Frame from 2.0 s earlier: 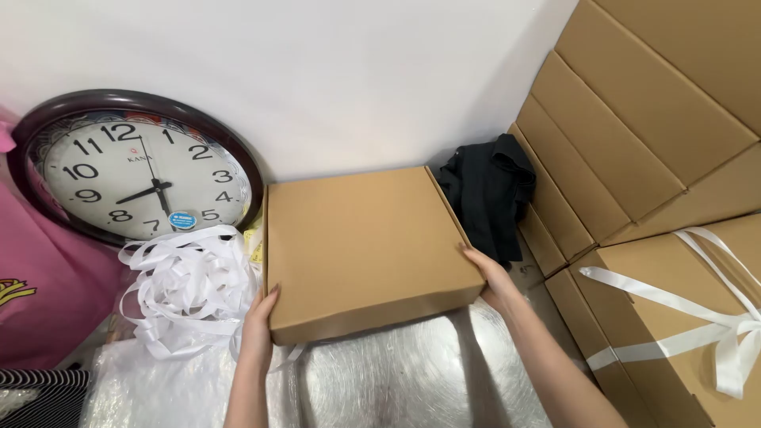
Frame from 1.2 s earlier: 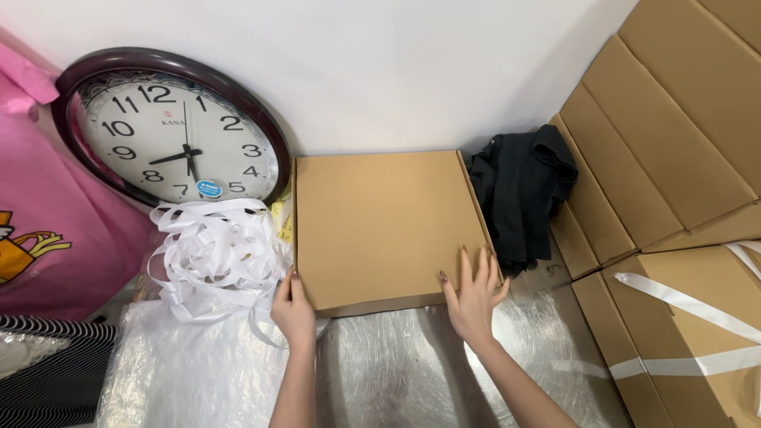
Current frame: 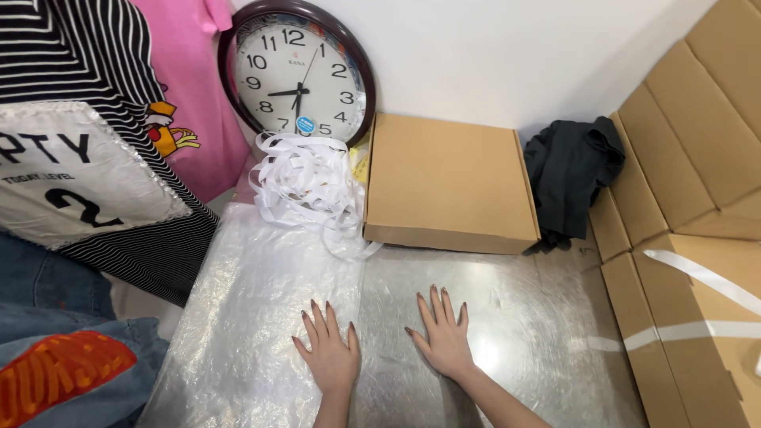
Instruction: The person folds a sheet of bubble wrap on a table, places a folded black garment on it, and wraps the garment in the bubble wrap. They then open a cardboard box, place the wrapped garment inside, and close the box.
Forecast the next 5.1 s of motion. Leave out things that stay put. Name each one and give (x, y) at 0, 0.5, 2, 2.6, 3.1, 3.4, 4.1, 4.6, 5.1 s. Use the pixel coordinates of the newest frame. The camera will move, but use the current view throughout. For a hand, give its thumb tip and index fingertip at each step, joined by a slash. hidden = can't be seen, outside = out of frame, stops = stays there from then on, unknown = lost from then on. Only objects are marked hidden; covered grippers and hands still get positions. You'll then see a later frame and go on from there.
clear plastic bag: (262, 315) (262, 315) (278, 309) (285, 350) (275, 359) (277, 349) (269, 341) (268, 338) (258, 343)
left hand: (349, 327)/(327, 305) (355, 328)/(326, 304) (285, 341)/(295, 343) (337, 419)/(343, 407) outside/(349, 414) outside/(352, 413) (357, 426)/(358, 422) (359, 424)/(357, 424) (370, 411)/(363, 403)
right hand: (409, 330)/(419, 295) (413, 334)/(422, 298) (424, 348)/(434, 314) (395, 280)/(395, 276) (362, 255)/(362, 272) (350, 268)/(352, 263) (349, 276)/(354, 280) (285, 121)/(278, 124) (309, 345)/(332, 328)

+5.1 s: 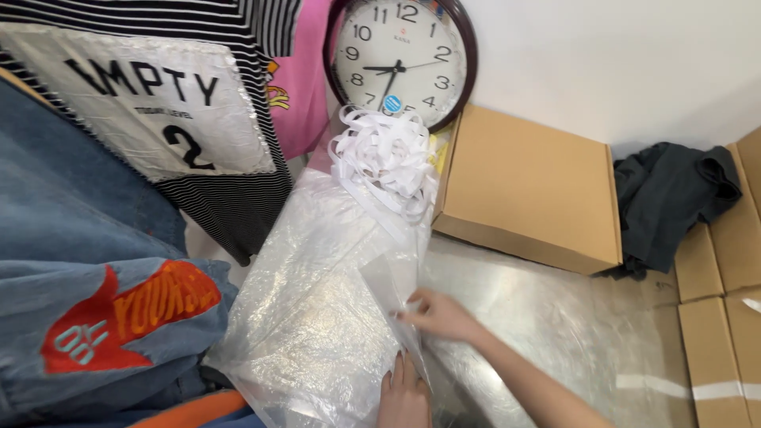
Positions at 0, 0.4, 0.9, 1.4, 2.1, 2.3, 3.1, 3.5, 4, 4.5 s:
clear plastic bag: (333, 303) (348, 311) (370, 328) (368, 310) (410, 317) (415, 314) (430, 315) (434, 314) (428, 313) (447, 322)
left hand: (427, 392)/(419, 382) (388, 328)/(370, 322) (317, 322)/(311, 344) (340, 372)/(357, 386) (449, 402)/(465, 427) (467, 414)/outside (513, 352)/(499, 352) (517, 354)/(500, 355) (503, 352)/(497, 355) (475, 319)/(472, 332)
right hand: (395, 315)/(408, 304) (432, 313)/(430, 316) (455, 302)/(459, 309) (424, 225)/(430, 202) (515, 370)/(515, 371) (521, 368)/(522, 378) (523, 381)/(524, 388) (531, 373)/(524, 380) (520, 371)/(519, 375) (543, 363)/(541, 366)

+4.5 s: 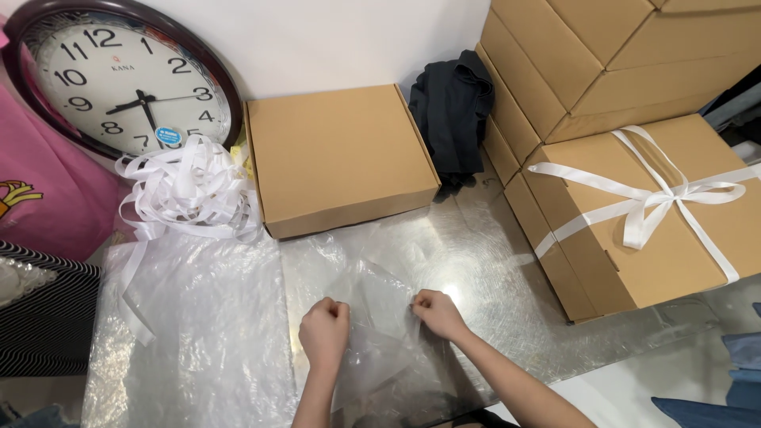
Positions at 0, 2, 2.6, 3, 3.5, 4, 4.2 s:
clear plastic bag: (315, 327) (303, 264) (308, 292) (308, 301) (309, 302) (315, 300) (314, 306)
black garment with red and white print: (453, 109) (478, 90) (483, 272) (484, 270) (471, 281) (456, 277) (444, 284)
left hand: (336, 311)/(337, 325) (375, 284)/(375, 297) (379, 283)/(376, 295) (384, 284)/(381, 292) (383, 279)/(382, 286) (386, 268)/(385, 282) (385, 276)/(381, 285)
right hand: (417, 308)/(416, 312) (462, 117)/(482, 105) (476, 284)/(486, 271) (477, 244)/(516, 199) (471, 251)/(484, 223) (440, 267)/(432, 241) (416, 277)/(407, 255)

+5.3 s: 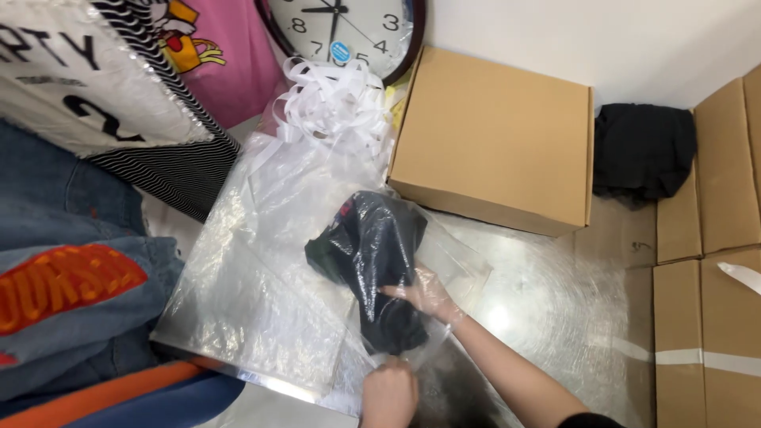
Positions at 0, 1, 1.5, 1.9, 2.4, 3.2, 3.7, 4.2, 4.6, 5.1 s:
clear plastic bag: (375, 279) (352, 282) (367, 261) (372, 250) (372, 251) (364, 268) (389, 289) (396, 333) (400, 338) (383, 327)
black garment with red and white print: (375, 264) (317, 238) (323, 231) (331, 218) (331, 220) (327, 235) (348, 254) (362, 310) (364, 310) (372, 323)
left hand: (408, 376)/(403, 375) (447, 391)/(435, 402) (355, 213)/(344, 180) (369, 205)/(356, 174) (368, 215)/(355, 180) (410, 328)/(401, 283) (396, 367)/(396, 335) (346, 400)/(346, 421) (338, 400)/(347, 414) (312, 402)/(345, 407)
right hand: (382, 289)/(391, 259) (318, 247)/(320, 240) (508, 252)/(468, 259) (471, 264)/(469, 270) (462, 253)/(487, 247) (472, 242)/(478, 256) (508, 272)/(507, 277) (542, 369)/(521, 355) (487, 354)/(479, 299) (494, 321)/(484, 331)

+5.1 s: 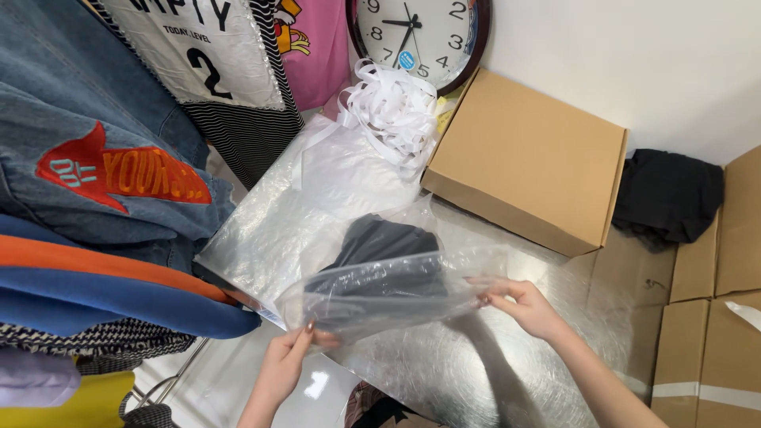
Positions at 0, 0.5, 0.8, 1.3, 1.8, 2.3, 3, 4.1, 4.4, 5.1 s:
clear plastic bag: (386, 279) (372, 270) (370, 268) (367, 263) (369, 264) (373, 263) (373, 272) (371, 267) (371, 259) (401, 296)
black garment with red and white print: (378, 273) (372, 272) (372, 268) (363, 262) (365, 262) (371, 261) (374, 267) (373, 266) (373, 252) (401, 290)
left hand: (313, 323)/(339, 340) (308, 269)/(310, 299) (322, 275)/(290, 252) (368, 266)/(360, 237) (369, 266)/(363, 237) (373, 265)/(361, 235) (331, 340)/(328, 285) (313, 323)/(326, 283) (297, 285)/(319, 267) (358, 257)/(343, 270)
right hand: (486, 297)/(475, 306) (439, 247)/(438, 255) (431, 247)/(445, 251) (373, 253)/(377, 221) (374, 254)/(381, 224) (383, 251)/(393, 216) (429, 320)/(426, 264) (439, 287)/(431, 274) (448, 262)/(440, 257) (463, 264)/(472, 264)

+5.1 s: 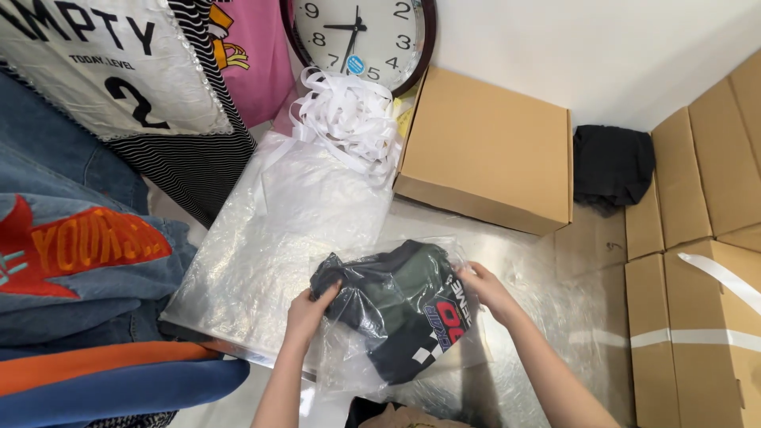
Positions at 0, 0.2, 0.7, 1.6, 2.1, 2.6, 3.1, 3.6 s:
clear plastic bag: (398, 311) (396, 314) (386, 313) (253, 245) (257, 240) (259, 248) (305, 194) (305, 194)
black garment with red and white print: (398, 307) (396, 308) (386, 307) (248, 240) (253, 236) (259, 245) (307, 199) (307, 199)
left hand: (350, 284)/(335, 299) (341, 303)/(336, 308) (322, 298)/(310, 327) (267, 256)/(230, 241) (269, 256)/(239, 240) (276, 265)/(246, 249) (416, 243)/(398, 217) outside
right hand: (455, 268)/(459, 264) (443, 285)/(448, 277) (436, 264)/(454, 272) (248, 227)/(249, 194) (250, 228)/(251, 197) (259, 232)/(263, 199) (507, 258)/(516, 228) outside

